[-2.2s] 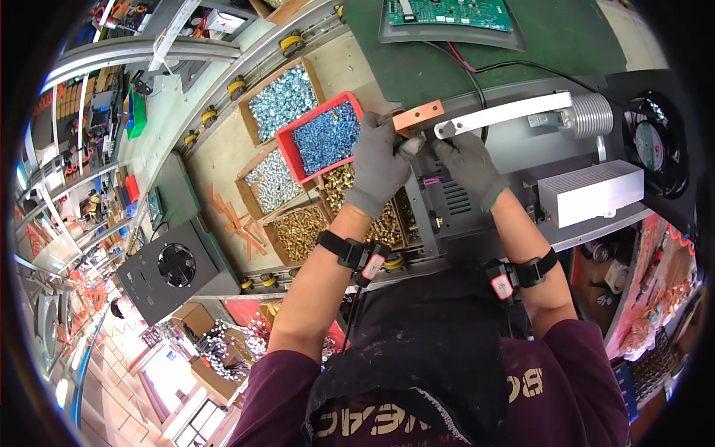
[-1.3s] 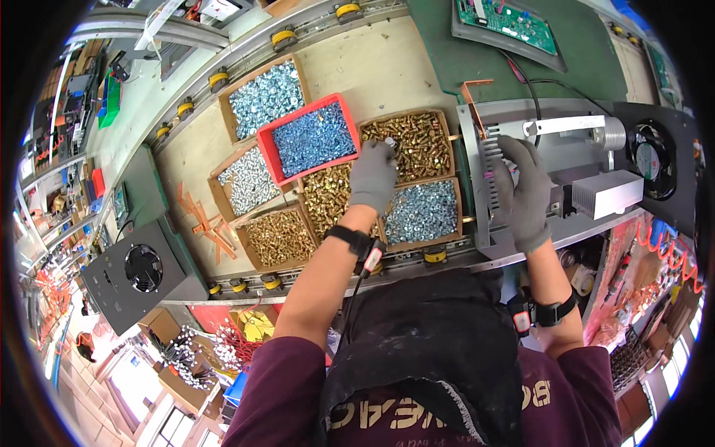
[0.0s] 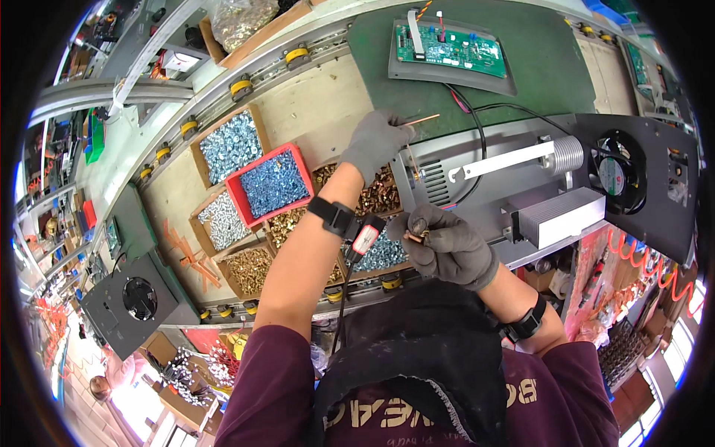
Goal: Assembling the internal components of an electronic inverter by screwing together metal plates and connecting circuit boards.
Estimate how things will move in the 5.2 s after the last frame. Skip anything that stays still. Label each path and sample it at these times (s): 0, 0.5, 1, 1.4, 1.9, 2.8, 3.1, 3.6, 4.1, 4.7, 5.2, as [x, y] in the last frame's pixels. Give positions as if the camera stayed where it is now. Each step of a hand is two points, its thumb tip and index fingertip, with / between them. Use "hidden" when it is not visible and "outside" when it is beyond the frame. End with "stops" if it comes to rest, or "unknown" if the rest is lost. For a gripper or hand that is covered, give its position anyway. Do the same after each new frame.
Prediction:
bent copper busbar: [407, 126] [441, 189] [449, 200] [451, 199] [445, 201] [439, 177] [451, 175] [444, 170] [445, 172] [429, 157] [443, 172]
red pneumatic screwdriver: hidden hidden hidden hidden hidden hidden hidden hidden hidden [613, 288] [598, 263]
brass bolt: [414, 236] [488, 203] [462, 198] [449, 200] [448, 191] [446, 174] [449, 177] hidden hidden hidden hidden
brass bolt: [425, 235] hidden hidden hidden [456, 206] [463, 168] [465, 172] hidden hidden hidden hidden
left hand: [410, 135]/[402, 133] [425, 200]/[422, 182] [439, 207]/[437, 191] [439, 206]/[437, 189] [437, 210]/[436, 194] [436, 188]/[429, 169] [441, 184]/[432, 174] [445, 173]/[428, 166] [441, 168]/[424, 156] [415, 151]/[410, 145] [364, 179]/[352, 167]
right hand: [437, 235]/[420, 223] [491, 206]/[492, 192] [473, 203]/[475, 191] [476, 210]/[480, 195] [459, 210]/[470, 195] [483, 152]/[479, 176] [488, 153]/[481, 177] [469, 161]/[466, 165] [459, 163]/[456, 171] [544, 275]/[539, 267] [587, 266]/[593, 264]

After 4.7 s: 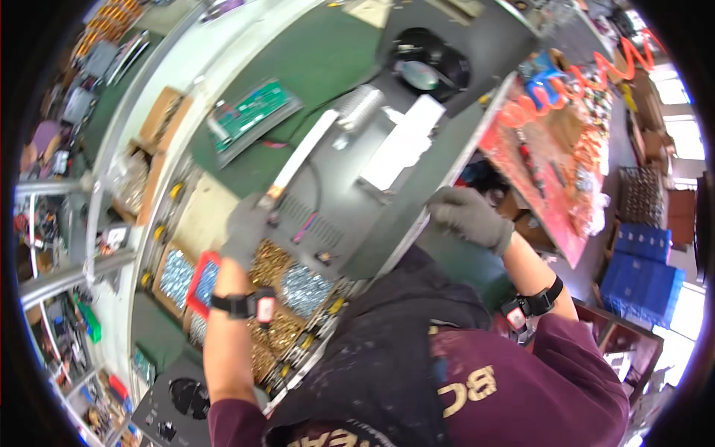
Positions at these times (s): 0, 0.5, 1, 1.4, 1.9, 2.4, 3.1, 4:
red pneumatic screwdriver: [525, 154] [539, 152] [572, 108] [427, 100] [305, 105] [276, 136] [275, 152] [261, 156]
left hand: [269, 199]/[271, 197] [252, 240]/[245, 238] [311, 291]/[310, 287] [294, 306]/[292, 301] [304, 263]/[303, 254] [297, 190]/[300, 178] [296, 200]/[298, 183] [286, 200]/[287, 190]
right hand: [436, 207]/[434, 204] [531, 164]/[538, 157] [579, 107]/[554, 78] [407, 121]/[356, 81] [272, 142]/[234, 117] [254, 172]/[233, 144] [261, 190]/[241, 180] [243, 203]/[223, 173]

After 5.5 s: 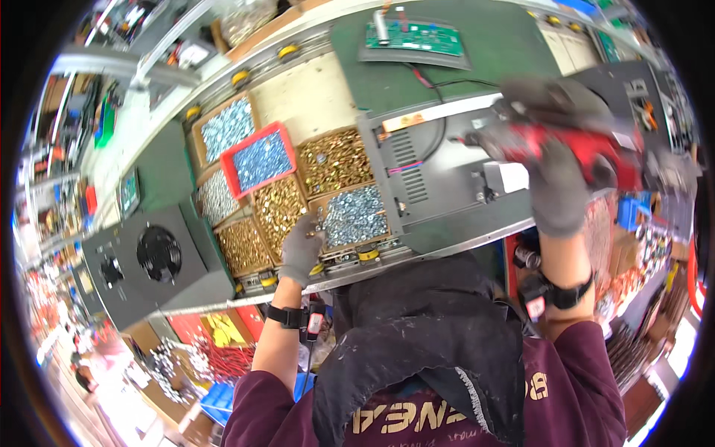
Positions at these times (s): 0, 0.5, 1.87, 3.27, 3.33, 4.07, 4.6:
bent copper busbar: [400, 122] [400, 122] [397, 112] [386, 104] [387, 104] [397, 110] [397, 110]
red pneumatic screwdriver: [559, 148] [588, 246] hidden hidden hidden hidden hidden
silver long-shaft pneumatic wrench: hidden hidden [567, 28] [517, 107] [517, 109] hidden hidden
left hand: [319, 229]/[318, 220] [346, 162]/[321, 134] [411, 143]/[365, 109] [406, 143]/[372, 122] [407, 144]/[371, 123] [392, 158]/[385, 141] [405, 137]/[400, 119]
right hand: [533, 137]/[545, 85] [583, 247]/[594, 240] [585, 1]/outside [512, 74]/[511, 77] [512, 76]/[511, 78] unknown

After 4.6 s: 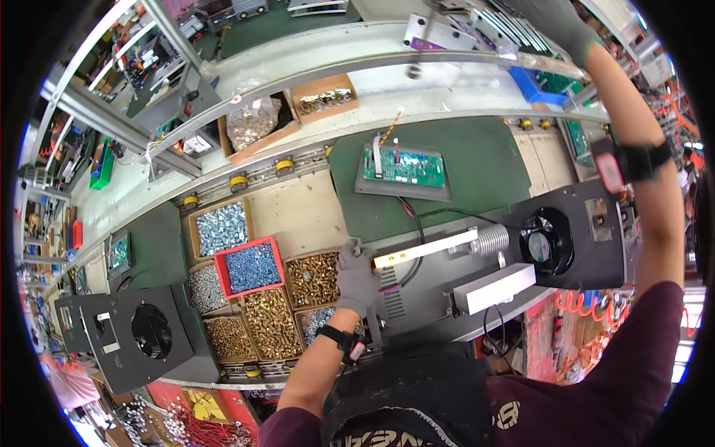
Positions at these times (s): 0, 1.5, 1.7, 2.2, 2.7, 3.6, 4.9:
bent copper busbar: [387, 260] [448, 203] [480, 176] [532, 139] [527, 136] [500, 132] hidden
dark inverter chassis with fan: [478, 268] [504, 284] [512, 268] [541, 240] [542, 240] [503, 248] [184, 411]
green circuit board on gray panel: [403, 168] [405, 137] [362, 148] [424, 242] [436, 234] [381, 262] [316, 364]
green work pallet: [441, 218] [441, 218] [441, 218] [441, 218] [496, 233] [449, 258] [194, 412]
left hand: [384, 266]/[381, 249] [369, 146]/[370, 146] [324, 167]/[325, 167] [381, 226]/[380, 226] [411, 222]/[420, 220] [348, 252]/[351, 254] outside
right hand: [522, 0]/outside [604, 347]/[610, 342] [603, 341]/[610, 335] [600, 303]/[615, 290] [594, 304]/[613, 291] [551, 344]/[580, 322] unknown

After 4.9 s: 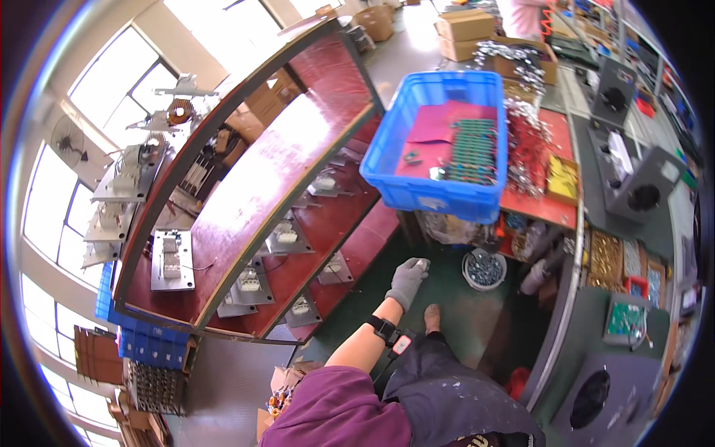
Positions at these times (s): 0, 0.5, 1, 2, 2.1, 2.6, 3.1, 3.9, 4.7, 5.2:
metal plate with capacitor and modules: [184, 87] [184, 87] [176, 99] [180, 102] [188, 107] [323, 101] [682, 300] hidden hidden [642, 378]
left hand: [424, 261]/[428, 262] [318, 186]/[324, 185] [176, 88]/[174, 96] [150, 100]/[156, 99] [159, 110]/[161, 107] [202, 188]/[243, 136] [501, 252]/[568, 238] unknown

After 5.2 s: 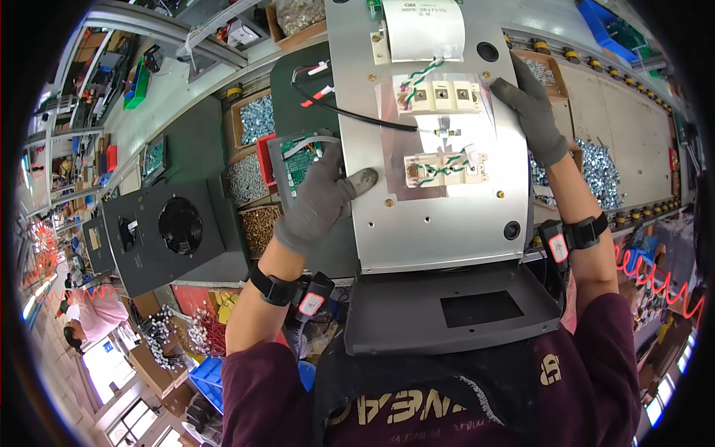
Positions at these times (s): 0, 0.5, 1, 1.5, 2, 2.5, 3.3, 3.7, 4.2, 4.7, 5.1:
red pneumatic screwdriver: hidden hidden hidden [602, 297] [596, 283] [513, 320] [422, 336] [421, 332] [424, 339] [428, 344] [417, 360]
metal plate with capacitor and modules: [430, 129] [426, 148] [467, 151] [477, 159] stops
small brass screw: hidden hidden hidden hidden hidden hidden [413, 267] [417, 260] [420, 273] [442, 269] [443, 267]
left hand: [372, 172]/[369, 146] [367, 201]/[356, 166] [283, 208]/[277, 204] [265, 225]/[263, 222] [306, 265]/[306, 260] [408, 279]/[421, 276] [396, 230]/[401, 229] [412, 230]/[410, 228] [422, 236]/[414, 239] [295, 227]/[290, 221] [272, 226]/[270, 223]
right hand: [500, 83]/[495, 50] [490, 105]/[491, 79] [531, 191]/[536, 149] [613, 273]/[617, 261] [589, 293]/[589, 284] [506, 330]/[518, 300] [398, 357]/[420, 322] [395, 348]/[422, 316] [405, 351]/[415, 328] [415, 354]/[442, 316] [404, 374]/[435, 331]

